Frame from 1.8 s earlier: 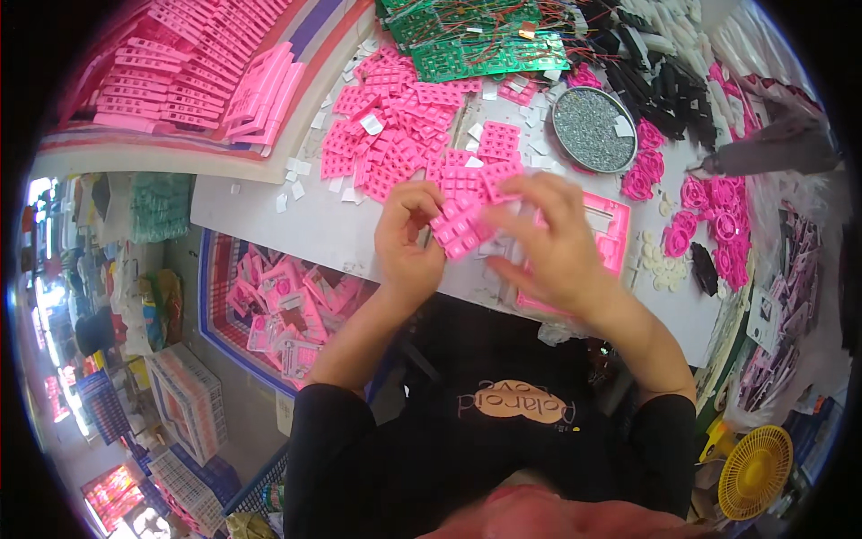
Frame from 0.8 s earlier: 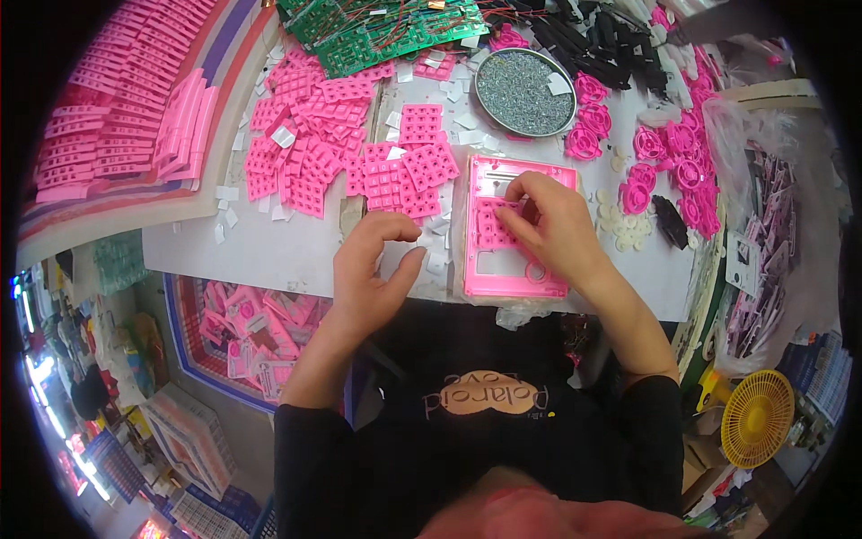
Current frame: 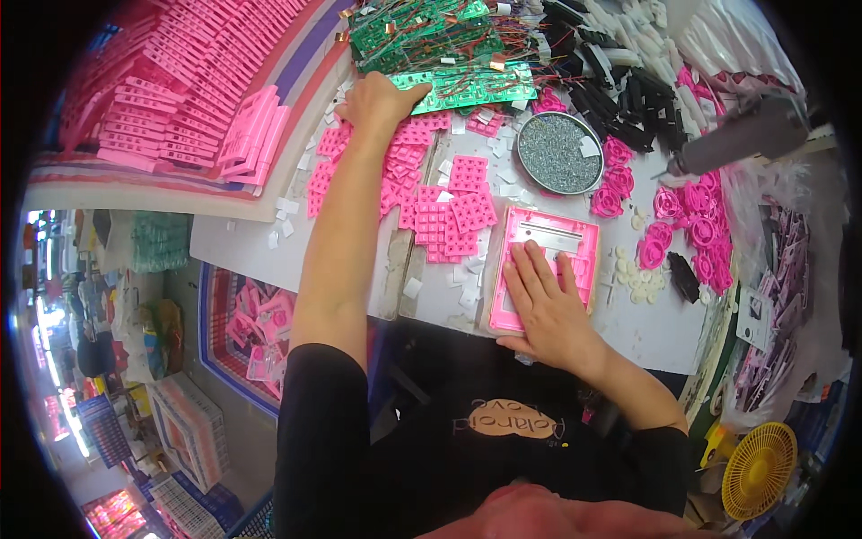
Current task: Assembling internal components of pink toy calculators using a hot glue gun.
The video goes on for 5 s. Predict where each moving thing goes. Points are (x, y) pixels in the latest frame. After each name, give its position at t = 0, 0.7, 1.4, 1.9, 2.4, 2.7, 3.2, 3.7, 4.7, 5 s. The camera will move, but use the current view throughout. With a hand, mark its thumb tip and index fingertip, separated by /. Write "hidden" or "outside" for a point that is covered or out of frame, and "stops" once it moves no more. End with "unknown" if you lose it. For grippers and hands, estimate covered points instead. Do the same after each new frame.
green and brown circuit board with wires: (434, 89) (484, 170) (481, 253) (488, 259) (486, 260) (478, 255) (544, 364) (552, 391) (527, 265) (525, 259)
small white paper tab: hidden hidden (589, 241) (595, 268) hidden hidden hidden hidden hidden hidden
left hand: (427, 91)/(383, 89) (459, 190)/(475, 158) (467, 264)/(478, 239) (470, 270)/(479, 247) (475, 269)/(490, 241) (466, 268)/(483, 246) (521, 371)/(526, 357) (531, 401)/(532, 382) (510, 328)/(516, 289) (511, 331)/(519, 286)
right hand: (502, 342)/(512, 266) (524, 240)/(506, 198) (575, 247)/(567, 233) (583, 266)/(584, 253) (538, 227)/(527, 218) (551, 271)/(530, 258) (632, 392)/(657, 349) (559, 422)/(541, 354) (544, 239)/(553, 197) (524, 318)/(524, 273)

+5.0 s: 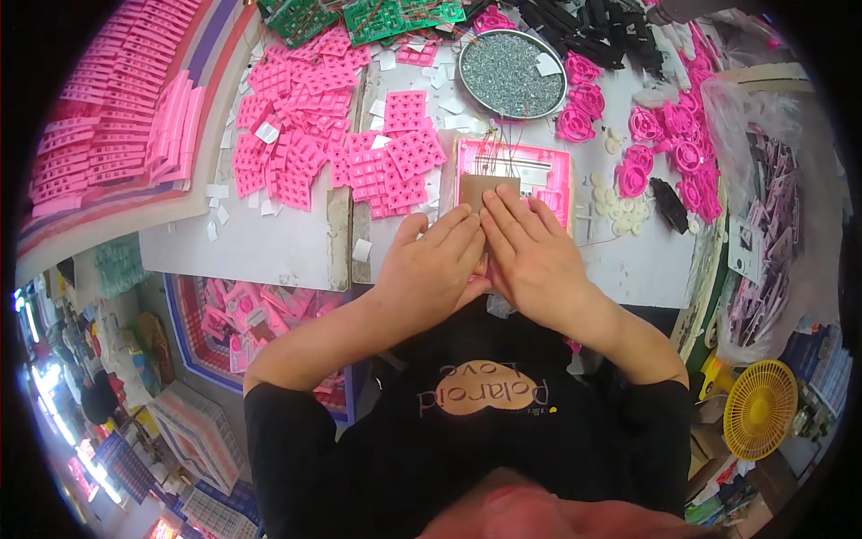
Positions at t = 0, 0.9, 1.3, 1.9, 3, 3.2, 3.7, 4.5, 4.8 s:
green and brown circuit board with wires: (485, 199) (481, 206) (499, 198) (499, 211) (501, 209) (504, 207) (501, 206) (483, 207) (483, 207)
gray electric screwdriver: (763, 80) (763, 80) (763, 80) (763, 80) (631, 179) (650, 175) (629, 170) (647, 188) (621, 223)
left hand: (482, 282)/(482, 231) (514, 57)/(500, 58) (486, 198)/(478, 193) (492, 217)/(485, 208) (496, 220)/(491, 217) (491, 222)/(486, 219) (495, 231)/(486, 225) (488, 71)/(483, 63) (505, 69)/(491, 68)
right hand: (494, 266)/(487, 215) (490, 264)/(485, 215) (496, 259)/(485, 214) (714, 123)/(726, 87) (520, 191)/(540, 161) (538, 174)/(558, 149) (522, 180)/(547, 155) (536, 206)/(553, 168) (508, 240)/(529, 201)

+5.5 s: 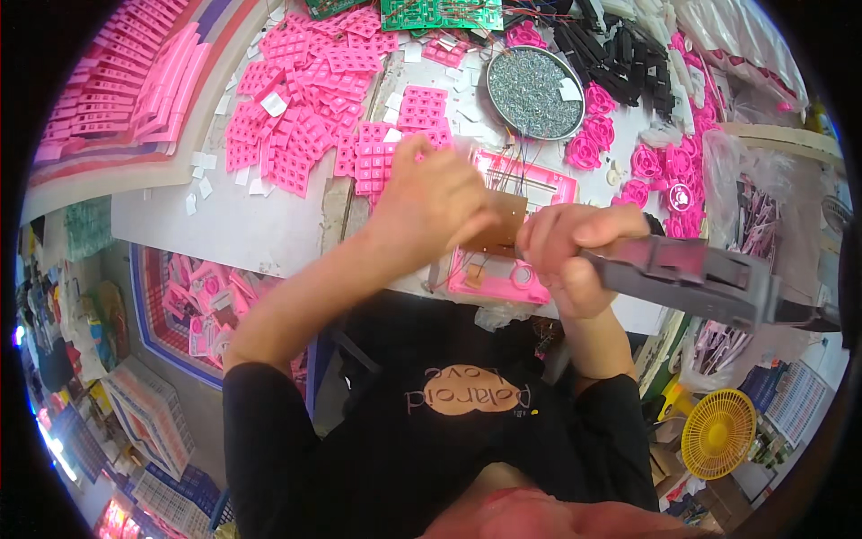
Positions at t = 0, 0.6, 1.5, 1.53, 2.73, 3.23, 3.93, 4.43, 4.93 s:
gray electric screwdriver: (673, 278) (664, 276) (664, 163) (692, 164) stops
left hand: (485, 211)/(476, 199) (485, 258)/(474, 241) (456, 290)/(452, 286) (450, 288)/(446, 284) (467, 262)/(472, 258) (467, 263)/(470, 260) (478, 253)/(479, 243) (466, 246)/(477, 231) (435, 278)/(429, 273)
right hand: (543, 271)/(564, 232) (533, 274)/(563, 230) (491, 220)/(496, 173) (487, 234)/(487, 196) (497, 257)/(496, 248) (494, 257)/(496, 245) (489, 280)/(493, 271) (486, 287)/(479, 272) (488, 284)/(486, 268)

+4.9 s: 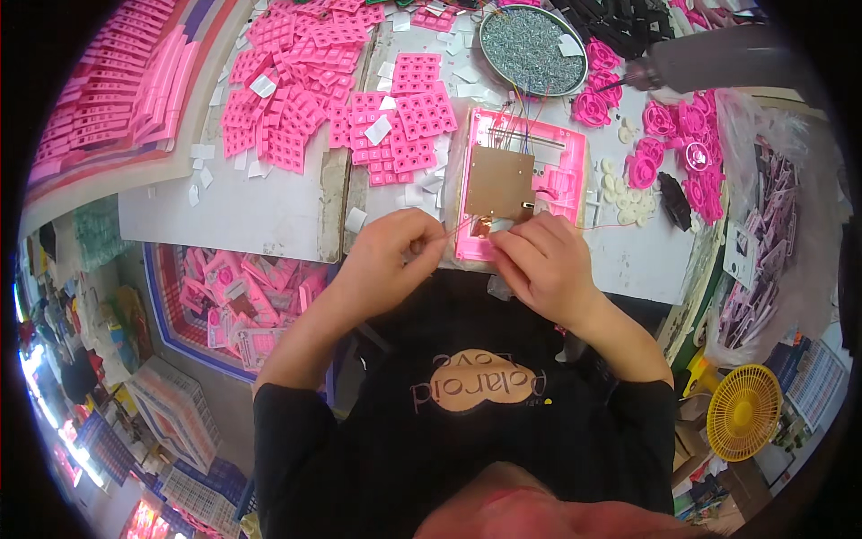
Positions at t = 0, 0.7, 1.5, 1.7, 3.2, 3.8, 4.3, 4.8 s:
left hand: (442, 248)/(435, 243) (439, 200)/(451, 179) (499, 235)/(514, 138) (505, 241)/(528, 145) (483, 283)/(507, 242) (515, 292)/(536, 264) (503, 136)/(496, 111) (514, 137)/(526, 128)
right hand: (499, 252)/(494, 233) (496, 252)/(490, 221) (523, 247)/(526, 227) (527, 245)/(521, 222) (549, 267)/(549, 252) (562, 271)/(554, 251) (519, 147)/(525, 142) (543, 139)/(546, 121)

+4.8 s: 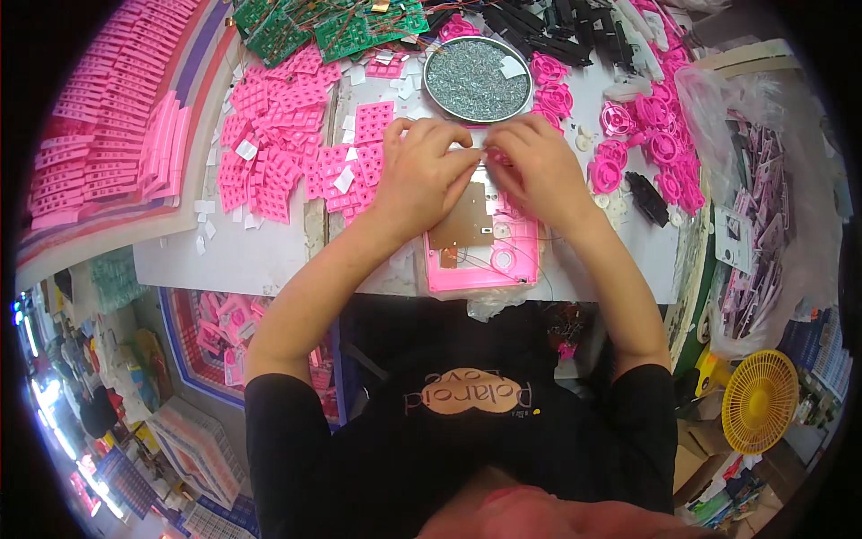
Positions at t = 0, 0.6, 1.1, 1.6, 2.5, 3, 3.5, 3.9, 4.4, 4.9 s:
left hand: (469, 167)/(478, 156) (474, 182)/(471, 178) (481, 196)/(480, 192) (480, 183)/(471, 173) (481, 187)/(475, 177) (478, 188)/(472, 178) (479, 179)/(474, 177) (492, 174)/(488, 165) (450, 150)/(442, 145) (461, 170)/(462, 163)
right hand: (496, 163)/(494, 147) (500, 221)/(502, 219) (505, 217)/(511, 210) (505, 205)/(507, 197) (503, 206)/(502, 197) (518, 226)/(504, 207) (510, 219)/(495, 201) (505, 218)/(494, 191) (519, 193)/(511, 174) (489, 180)/(479, 159)

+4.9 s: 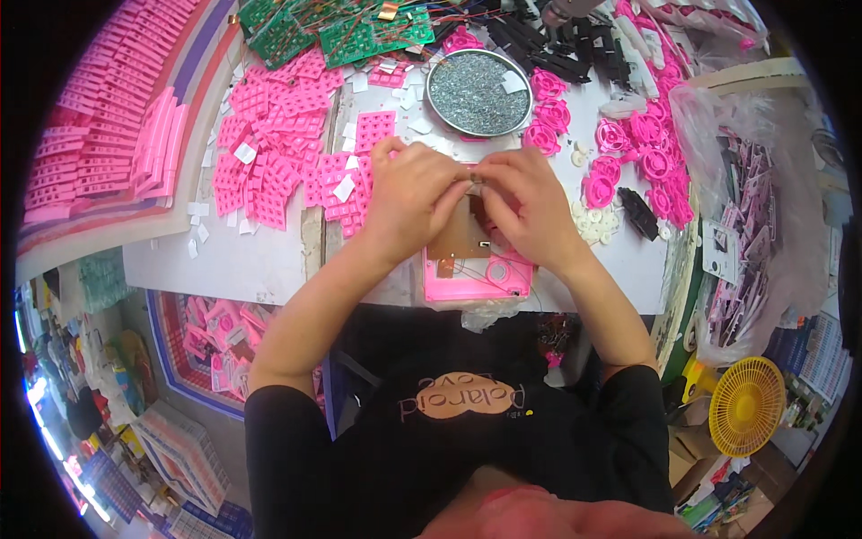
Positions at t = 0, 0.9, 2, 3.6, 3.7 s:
black plastic battery compartment: hidden (579, 67) (470, 225) stops
left hand: (461, 182)/(462, 175) (455, 191)/(453, 185) (441, 219)/(445, 211) (471, 93)/(464, 84) (471, 94)/(464, 86)
right hand: (488, 193)/(479, 172) (576, 79)/(572, 48) (495, 241)/(483, 202) outside outside

